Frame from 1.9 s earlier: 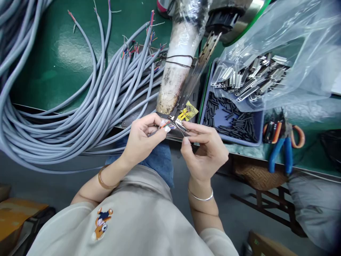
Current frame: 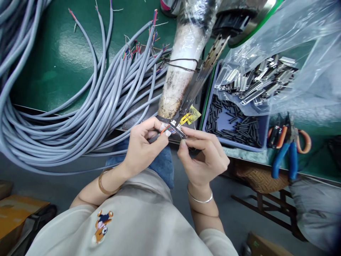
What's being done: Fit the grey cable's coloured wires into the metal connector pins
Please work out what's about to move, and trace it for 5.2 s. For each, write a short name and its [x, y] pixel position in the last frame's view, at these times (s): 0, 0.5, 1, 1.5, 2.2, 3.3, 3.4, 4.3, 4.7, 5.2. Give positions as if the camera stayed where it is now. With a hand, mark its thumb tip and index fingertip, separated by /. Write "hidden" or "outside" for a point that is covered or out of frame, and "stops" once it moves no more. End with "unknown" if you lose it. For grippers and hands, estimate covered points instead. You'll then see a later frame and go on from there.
grey cable with coloured wires: [159, 134] [160, 134] [160, 132] [159, 135] [160, 137] [160, 134] [159, 135] [161, 153] [157, 149] [158, 148]
metal multi-pin connector: [177, 131] [178, 129] [178, 128] [178, 129] [179, 132] [178, 128] [176, 129] [175, 151] [170, 146] [172, 140]
left hand: [176, 132]/[165, 136] [174, 132]/[165, 137] [172, 131]/[167, 136] [172, 133]/[164, 138] [172, 136]/[166, 141] [172, 129]/[167, 134] [172, 130]/[167, 135] [171, 160]/[173, 154] [168, 156]/[171, 147] [172, 150]/[164, 144]
right hand: [180, 140]/[181, 145] [178, 137]/[180, 142] [178, 136]/[179, 139] [180, 137]/[181, 143] [180, 140]/[182, 145] [176, 135]/[178, 138] [174, 137]/[176, 141] [181, 151]/[178, 143] [173, 155]/[170, 156] [170, 158]/[167, 158]

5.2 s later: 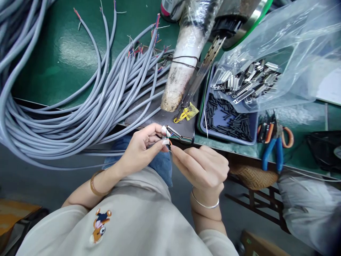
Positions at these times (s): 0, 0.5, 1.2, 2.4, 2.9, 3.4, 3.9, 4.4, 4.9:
grey cable with coloured wires: [161, 141] [165, 144] [164, 144] [133, 144] [143, 141] [166, 129] [165, 126] stops
metal multi-pin connector: [174, 132] [175, 137] [173, 139] [157, 143] [163, 138] [176, 125] [178, 121] stops
thin silver solder wire: [206, 124] hidden hidden hidden [184, 125] [179, 112] [189, 107] [199, 101] [198, 103]
left hand: [174, 141]/[166, 137] [175, 151]/[172, 142] [179, 151]/[171, 143] [137, 147]/[131, 147] [150, 143]/[140, 142] [177, 133]/[169, 133] [175, 127]/[169, 128] [170, 127]/[171, 131] [172, 126]/[168, 129]
right hand: [172, 150]/[170, 149] [178, 140]/[174, 136] [176, 140]/[175, 146] unknown

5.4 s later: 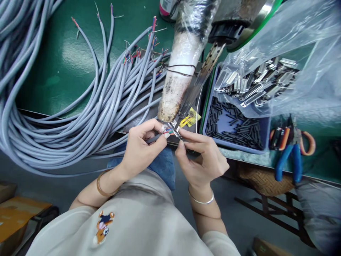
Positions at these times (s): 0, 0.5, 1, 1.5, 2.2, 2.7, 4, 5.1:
grey cable with coloured wires: [159, 135] [159, 135] [159, 139] [159, 137] [161, 135] [160, 135] [158, 151] [153, 154]
metal multi-pin connector: [175, 131] [175, 130] [172, 131] [173, 129] [175, 128] [173, 127] [178, 155] [178, 155]
thin silver solder wire: [196, 114] [195, 112] [195, 116] [197, 115] hidden hidden [196, 117] [196, 122]
left hand: [171, 136]/[163, 139] [170, 135]/[163, 138] [174, 142]/[161, 141] [169, 139]/[161, 140] [168, 136]/[163, 139] [167, 134]/[160, 138] [170, 153]/[162, 148] [165, 164]/[160, 155]
right hand: [177, 140]/[181, 147] [175, 139]/[178, 144] [176, 139]/[177, 143] [178, 138]/[179, 143] [176, 136]/[178, 138] [175, 134]/[178, 138] [178, 148]/[185, 155] [180, 166]/[183, 169]

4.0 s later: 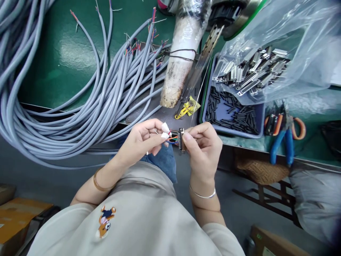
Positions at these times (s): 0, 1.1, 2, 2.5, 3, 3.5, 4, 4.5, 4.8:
grey cable with coloured wires: [162, 136] [158, 140] [160, 142] [160, 143] [169, 148] [157, 135] [148, 136] [159, 141] [161, 140]
metal multi-pin connector: [181, 140] [181, 139] [182, 141] [180, 143] [181, 144] [171, 129] [165, 132] [174, 136] [175, 132]
thin silver solder wire: [197, 102] [197, 106] [195, 116] [197, 117] [195, 112] [200, 113] [207, 122] [202, 126] [202, 119]
left hand: [174, 136]/[165, 134] [170, 148]/[164, 140] [168, 148]/[166, 139] [168, 148]/[166, 140] [170, 149]/[174, 155] [167, 138]/[160, 133] [149, 140]/[146, 137] [167, 144]/[161, 141] [176, 146]/[168, 140]
right hand: [181, 133]/[187, 139] [183, 149]/[187, 153] [181, 142]/[184, 145] [180, 136]/[185, 143] [180, 131]/[184, 139] [197, 137]/[202, 136] [205, 171]/[194, 170] [170, 148]/[163, 142] [173, 141]/[173, 145]

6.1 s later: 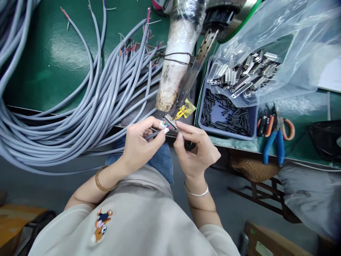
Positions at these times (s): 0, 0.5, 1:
grey cable with coloured wires: [158, 130] [159, 123] [159, 125]
left hand: [165, 131]/[163, 134] [167, 124]/[164, 128] [175, 130]/[166, 129]

